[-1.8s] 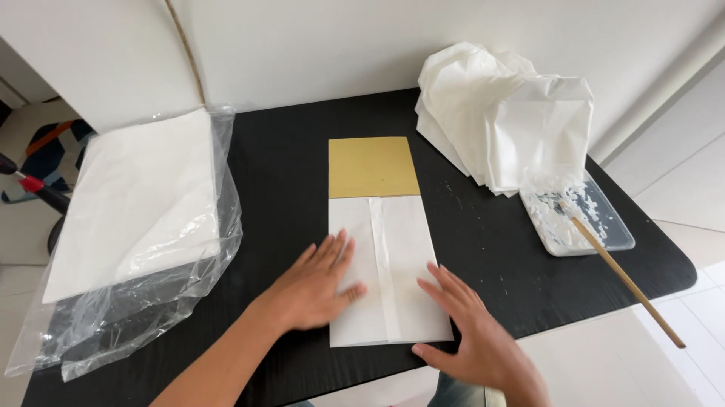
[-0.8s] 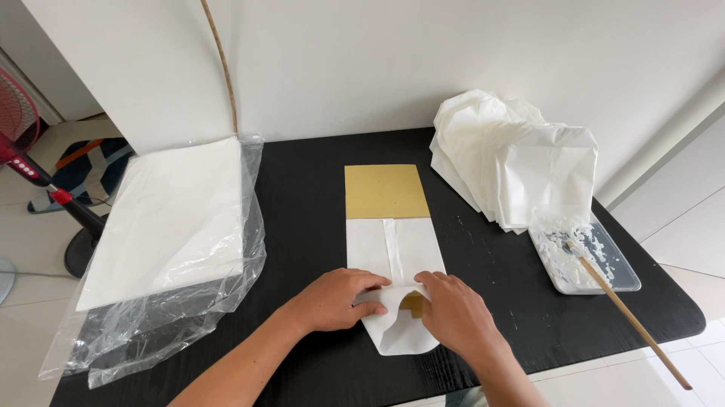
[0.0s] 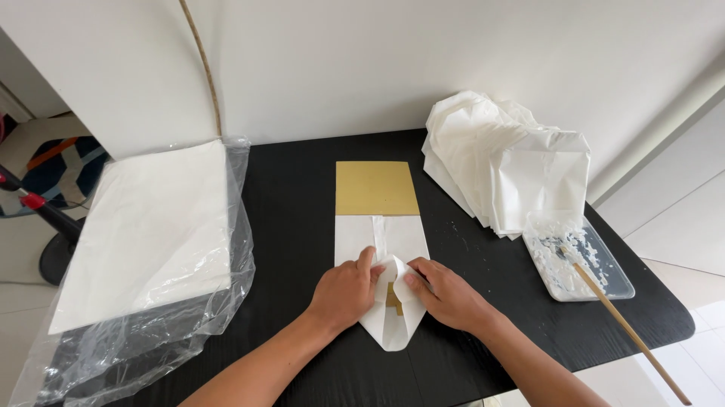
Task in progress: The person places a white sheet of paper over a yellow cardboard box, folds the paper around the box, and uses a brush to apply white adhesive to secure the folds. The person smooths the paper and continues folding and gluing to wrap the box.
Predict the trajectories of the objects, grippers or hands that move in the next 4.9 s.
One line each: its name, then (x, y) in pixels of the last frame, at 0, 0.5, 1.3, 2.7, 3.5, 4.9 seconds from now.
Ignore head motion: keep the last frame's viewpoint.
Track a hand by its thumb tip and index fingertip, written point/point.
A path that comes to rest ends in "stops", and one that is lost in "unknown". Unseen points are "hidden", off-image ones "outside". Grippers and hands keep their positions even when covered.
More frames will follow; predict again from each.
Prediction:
left hand: (380, 269)/(369, 254) (343, 311)/(350, 290) (381, 266)/(374, 269) (377, 292)/(376, 258) (389, 308)/(378, 263) (391, 309)/(379, 265)
right hand: (406, 275)/(404, 275) (431, 304)/(417, 285) (402, 270)/(405, 271) (392, 251)/(405, 266) (389, 250)/(409, 260) (381, 295)/(380, 259)

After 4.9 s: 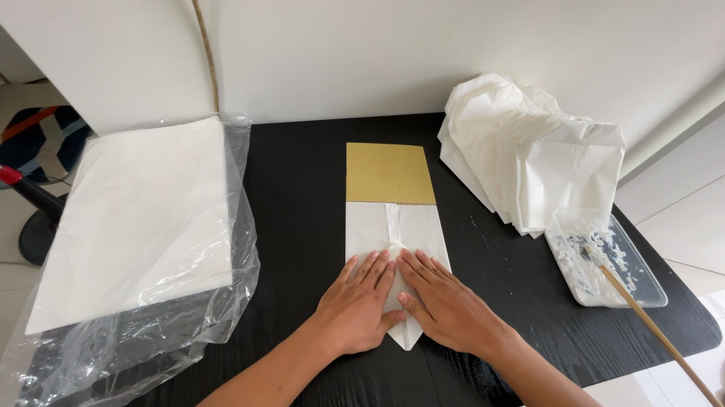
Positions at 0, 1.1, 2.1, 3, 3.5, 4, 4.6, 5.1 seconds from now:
white paper sleeve around yellow cardboard: (395, 251) (385, 248) stops
left hand: (408, 311)/(394, 262) (416, 317)/(391, 260) (371, 258)/(361, 248) (377, 271)/(381, 267) (382, 271)/(381, 259) (383, 285)/(382, 272) (381, 275)/(381, 273) (365, 267)/(378, 252)
right hand: (400, 298)/(397, 258) (388, 281)/(385, 244) (412, 255)/(412, 235) (405, 273)/(402, 266) (399, 276)/(405, 267) (394, 280)/(407, 267) (390, 283)/(402, 268) (411, 261)/(407, 258)

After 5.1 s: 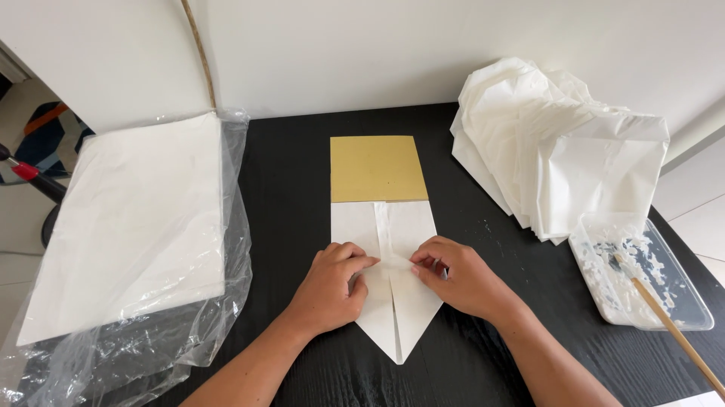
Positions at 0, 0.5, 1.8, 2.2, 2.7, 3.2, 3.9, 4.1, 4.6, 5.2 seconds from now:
white paper sleeve around yellow cardboard: (385, 256) (386, 255) (302, 244) (346, 242) (382, 246) (389, 259) (388, 249) stops
long wooden glue brush: (673, 330) (673, 330) outside outside outside (554, 284) (525, 231) (522, 227) (532, 226) (527, 224)
left hand: (364, 278)/(379, 260) (367, 274)/(374, 268) (284, 270)/(287, 267) (310, 271)/(319, 258) (359, 271)/(361, 263) (365, 275)/(378, 266) (365, 274)/(376, 248) (360, 278)/(389, 261) (365, 281)/(394, 275) (367, 283)/(395, 273)
right hand: (414, 273)/(410, 269) outside/(531, 394) outside outside outside (634, 275)/(626, 279) (592, 225)/(588, 218) (577, 219)/(575, 216) (574, 218)/(573, 216) (565, 216)/(564, 216)

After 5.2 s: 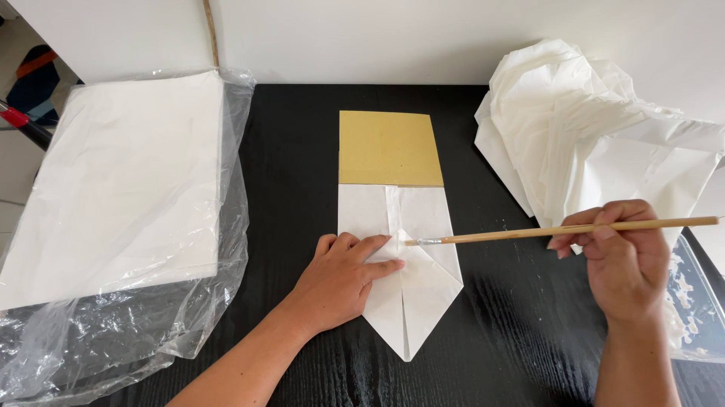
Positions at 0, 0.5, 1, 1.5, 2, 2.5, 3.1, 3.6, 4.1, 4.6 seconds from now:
long wooden glue brush: (561, 231) (558, 232) (561, 235) (571, 237) (583, 239) (562, 232) (560, 235) (545, 229) (541, 227) (541, 224)
right hand: (601, 224)/(601, 224) (599, 226)/(598, 227) (604, 228)/(601, 229) (612, 231)/(608, 231) (622, 232)/(619, 231) (604, 227)/(603, 228) (602, 236)/(601, 231) (587, 222)/(586, 224) stops

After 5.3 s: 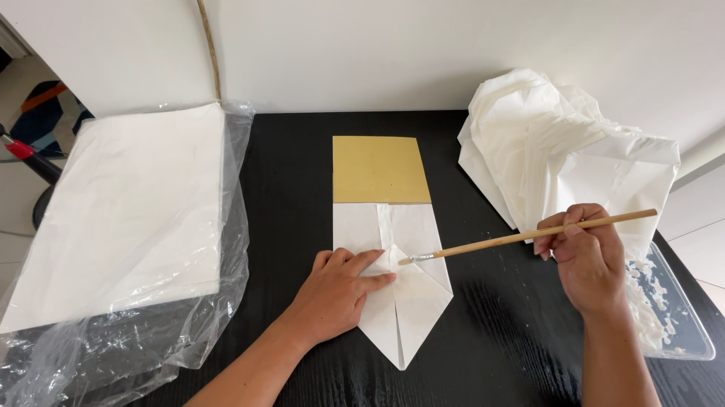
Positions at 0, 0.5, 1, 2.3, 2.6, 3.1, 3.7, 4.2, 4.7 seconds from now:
long wooden glue brush: (527, 235) (525, 232) (524, 233) (513, 249) (507, 247) (521, 245) (519, 252) (511, 257) (527, 259)
right hand: (565, 230)/(565, 229) (566, 228)/(566, 228) (563, 228)/(563, 229) (553, 241)/(542, 241) (539, 235)/(527, 243) (555, 233)/(547, 243) (546, 239)/(540, 250) (538, 244)/(532, 255) (552, 246)/(543, 257)

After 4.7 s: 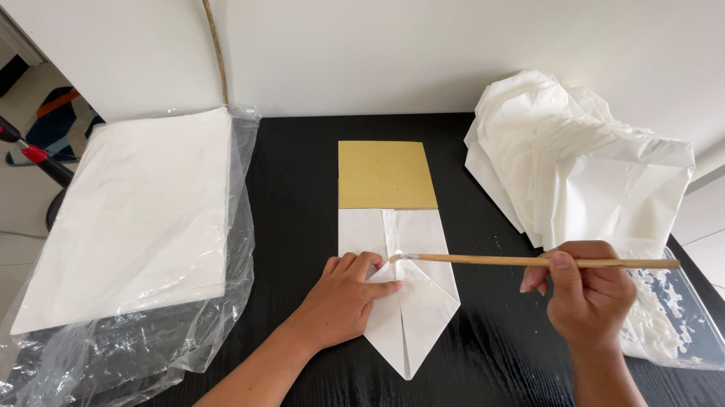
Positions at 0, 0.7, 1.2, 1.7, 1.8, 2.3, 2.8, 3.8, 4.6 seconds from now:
long wooden glue brush: (534, 261) (537, 253) (527, 250) (522, 248) (509, 251) (517, 250) (532, 248) (519, 253) (515, 253)
right hand: (559, 248)/(551, 259) (568, 241)/(561, 252) (559, 234)/(552, 247) (556, 230)/(552, 242) (545, 230)/(540, 246) (549, 232)/(544, 243) (562, 228)/(558, 243) (551, 237)/(544, 253) (544, 236)/(538, 252)

